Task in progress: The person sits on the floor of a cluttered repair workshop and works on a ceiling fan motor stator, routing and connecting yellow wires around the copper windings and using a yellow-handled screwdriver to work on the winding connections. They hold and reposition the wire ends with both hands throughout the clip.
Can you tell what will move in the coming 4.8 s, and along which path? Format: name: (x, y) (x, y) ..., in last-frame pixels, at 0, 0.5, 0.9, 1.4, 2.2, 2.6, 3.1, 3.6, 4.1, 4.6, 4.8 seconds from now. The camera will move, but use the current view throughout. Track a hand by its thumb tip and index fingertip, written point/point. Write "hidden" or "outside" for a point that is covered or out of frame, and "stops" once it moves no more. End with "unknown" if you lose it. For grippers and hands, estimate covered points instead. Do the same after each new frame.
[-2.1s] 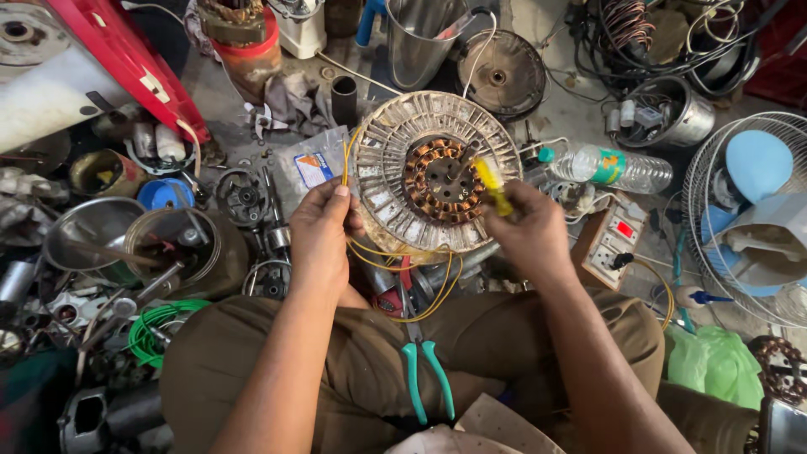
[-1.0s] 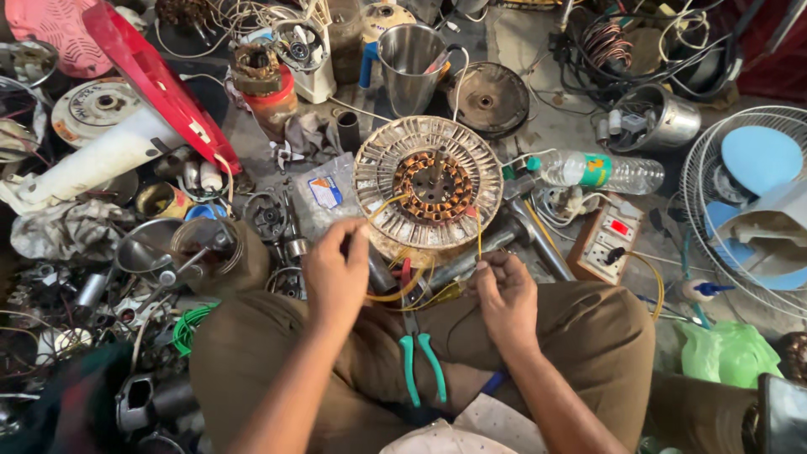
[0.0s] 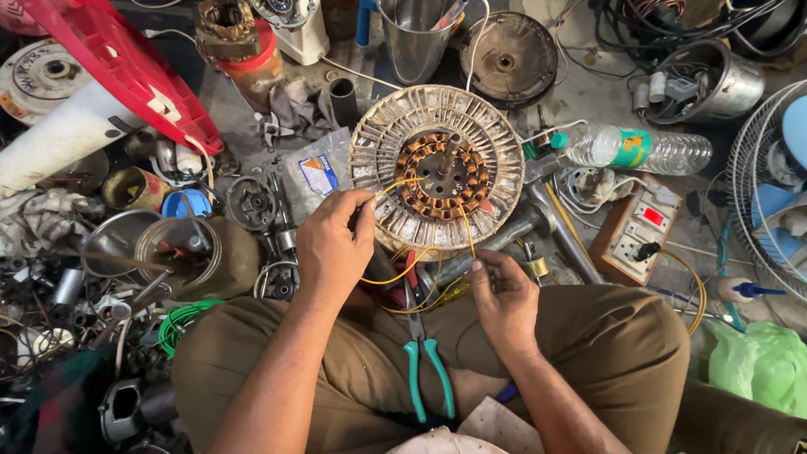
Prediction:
yellow wire lead: (363, 277) (364, 278) (365, 279) (365, 280) (364, 277) (363, 277) (361, 276) (361, 277) (342, 282) (357, 273) (338, 298)
yellow wire lead: (475, 262) (473, 264) (473, 263) (475, 264) (473, 263) (472, 263) (498, 256) (519, 242) (558, 247) (364, 278) (348, 306)
left hand: (372, 203)/(366, 195) (372, 203)/(367, 195) (373, 203)/(369, 194) (374, 204)/(370, 195) (374, 203)/(370, 195) (373, 204)/(369, 196) (371, 202)/(367, 195) (370, 203)/(366, 195) (329, 205)/(327, 203) (356, 291)/(361, 280) (312, 260)/(311, 258)
right hand: (475, 264)/(476, 255) (472, 265)/(475, 256) (473, 265)/(474, 257) (474, 266)/(476, 256) (473, 266)/(475, 257) (473, 266)/(473, 259) (501, 258)/(502, 249) (520, 240)/(523, 234) (554, 246)/(551, 228) (393, 329)/(388, 311) (461, 288)/(461, 276)

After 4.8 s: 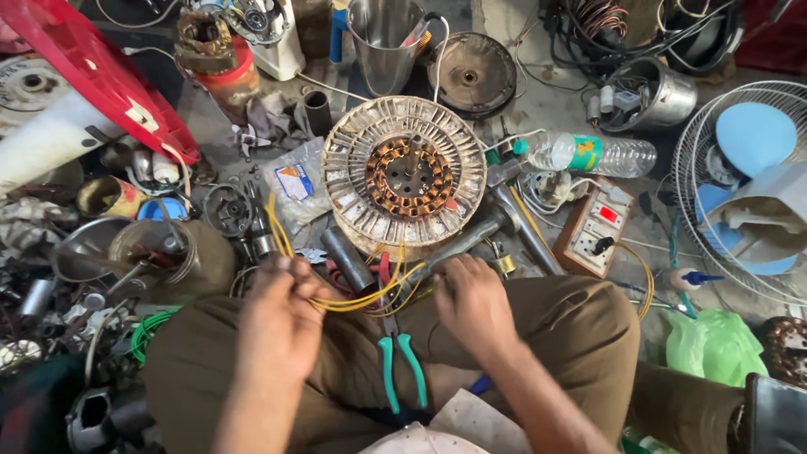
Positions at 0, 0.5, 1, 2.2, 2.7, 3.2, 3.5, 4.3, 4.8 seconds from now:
yellow-handled screwdriver: hidden hidden (469, 260) (512, 198) (508, 204) (506, 205) (506, 205) (505, 206) (504, 213)
yellow wire lead: (315, 300) (305, 278) (305, 255) (327, 239) stops
yellow wire lead: (325, 308) (313, 283) (315, 265) (333, 252) stops
left hand: (289, 264)/(288, 261) (271, 225)/(286, 219) (288, 191)/(298, 192) (316, 197)/(326, 196) stops
right hand: (436, 287)/(435, 276) (428, 304)/(416, 288) (493, 273)/(476, 256) (487, 201)/(487, 202) (477, 201)/(483, 205) (477, 202)/(481, 206) (479, 203)/(482, 204) (480, 203)/(483, 205) (472, 211)/(474, 215)

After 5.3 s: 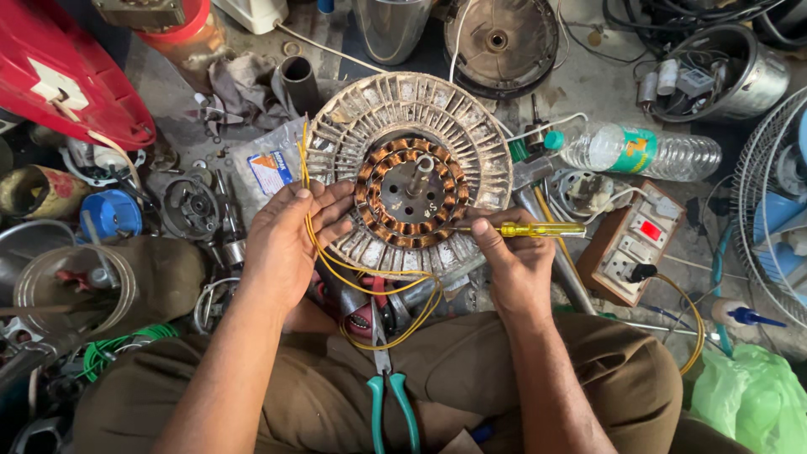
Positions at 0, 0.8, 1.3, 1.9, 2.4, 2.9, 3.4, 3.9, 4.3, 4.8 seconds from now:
yellow-handled screwdriver: (523, 230) (527, 230) (527, 234) (481, 178) stops
yellow wire lead: (315, 245) (321, 248) (321, 247) (315, 288) (375, 283) (376, 315) (376, 313) (375, 312) (379, 315) (396, 283)
yellow wire lead: (322, 259) (328, 262) (328, 261) (325, 301) (418, 289) (533, 220) (526, 238) (529, 236) (522, 244) (528, 237)
left hand: (306, 192)/(320, 193) (309, 192)/(324, 191) (309, 190)/(322, 190) (295, 245)/(310, 236) (373, 291)/(325, 258) (375, 273)/(370, 260) (370, 276)/(367, 261) (368, 276)/(365, 261) (382, 278)/(382, 264) (402, 269)/(399, 249)
right hand: (478, 224)/(482, 224) (480, 217)/(488, 224) (485, 221)/(489, 228) (501, 203)/(512, 191) (425, 301)/(427, 291) (535, 214)/(538, 225) (509, 229)/(514, 230) (511, 228)/(518, 231) (506, 238)/(514, 239) (510, 230)/(516, 229)

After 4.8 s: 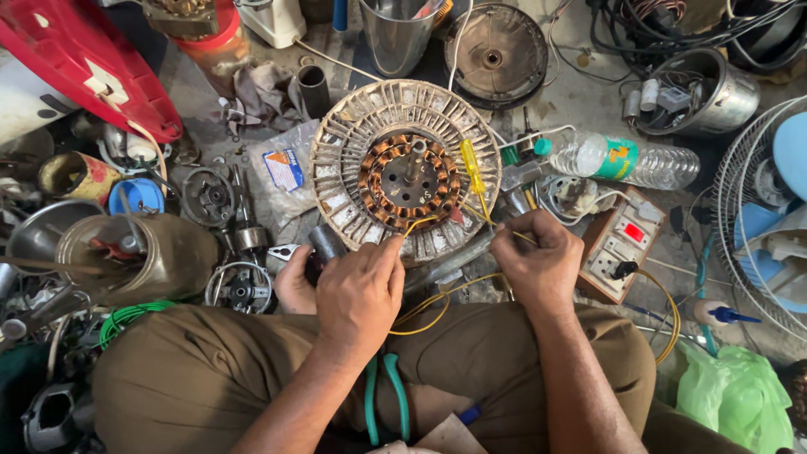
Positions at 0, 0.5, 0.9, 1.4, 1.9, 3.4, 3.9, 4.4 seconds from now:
yellow wire lead: (393, 271) (393, 257) (393, 258) (392, 257) (391, 256) (364, 271) (354, 267) (352, 265)
yellow wire lead: (520, 236) (522, 235) (518, 235) (518, 234) (518, 234) (518, 234) (507, 245) (505, 249)
left hand: (399, 259)/(397, 239) (393, 248)/(399, 222) (392, 254)/(397, 226) (388, 255)/(396, 227) (388, 255)/(398, 222) (362, 263)/(365, 238) (355, 253)/(357, 232) (354, 249)/(356, 228)
right hand: (503, 229)/(508, 229) (506, 227)/(511, 229) (500, 229)/(505, 228) (500, 228)/(505, 227) (501, 227)/(505, 225) (501, 228)/(508, 225) (490, 238)/(498, 236) (490, 243)/(498, 240)

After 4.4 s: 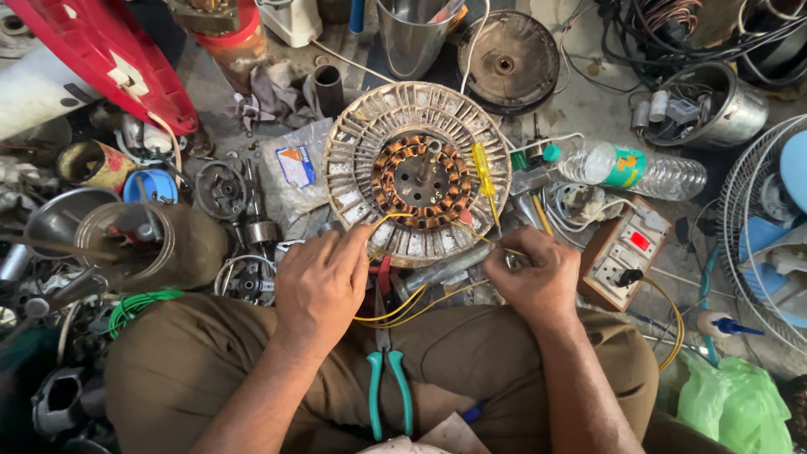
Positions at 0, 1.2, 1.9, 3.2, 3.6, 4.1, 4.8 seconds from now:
yellow-handled screwdriver: (485, 179) (485, 179) (501, 188) (523, 189) (522, 189) (525, 187) (516, 210)
yellow wire lead: (359, 262) (425, 296) (354, 234) (355, 254) (359, 255) (359, 255) (366, 256)
yellow wire lead: (511, 252) (445, 307) (359, 240) (361, 261) (366, 265) (367, 264) (373, 266)
left hand: (362, 246)/(365, 225) (430, 312)/(437, 306) (346, 209)/(359, 207) (333, 217)/(345, 208) (336, 217)/(349, 213) stops
right hand: (495, 246)/(504, 244) (443, 343)/(449, 333) (505, 229)/(513, 219) (471, 228)/(482, 226) (475, 228)/(483, 227) (477, 225)/(485, 223) (465, 240)/(473, 234)

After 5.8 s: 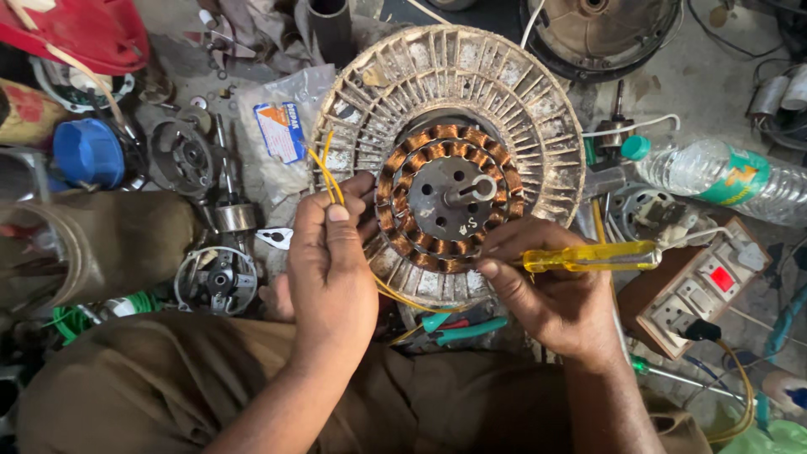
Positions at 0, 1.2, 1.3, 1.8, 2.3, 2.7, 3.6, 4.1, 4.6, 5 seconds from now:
yellow-handled screwdriver: (569, 260) (540, 172) stops
yellow wire lead: (366, 267) (413, 292) (415, 294) (366, 225) (368, 261) (365, 251) (368, 251) (414, 260) stops
yellow wire lead: (373, 281) (429, 292) (429, 293) (580, 307) (524, 297) (525, 299) (534, 293) (536, 294) (534, 292) (543, 290)
left hand: (338, 209)/(359, 205) (414, 305)/(428, 303) (417, 310)/(431, 305) (369, 220)/(364, 206) (381, 245)/(378, 229) (375, 230)/(371, 215) (381, 233)/(376, 218) (414, 264)/(419, 244) stops
right hand: (484, 271)/(494, 262) (424, 323)/(429, 314) (425, 326)/(428, 317) (579, 316)/(581, 301) (521, 298)/(530, 286) (508, 293)/(518, 279) (526, 294)/(537, 279) (527, 289)/(541, 278) (527, 290)/(539, 278) (535, 285)/(547, 274)

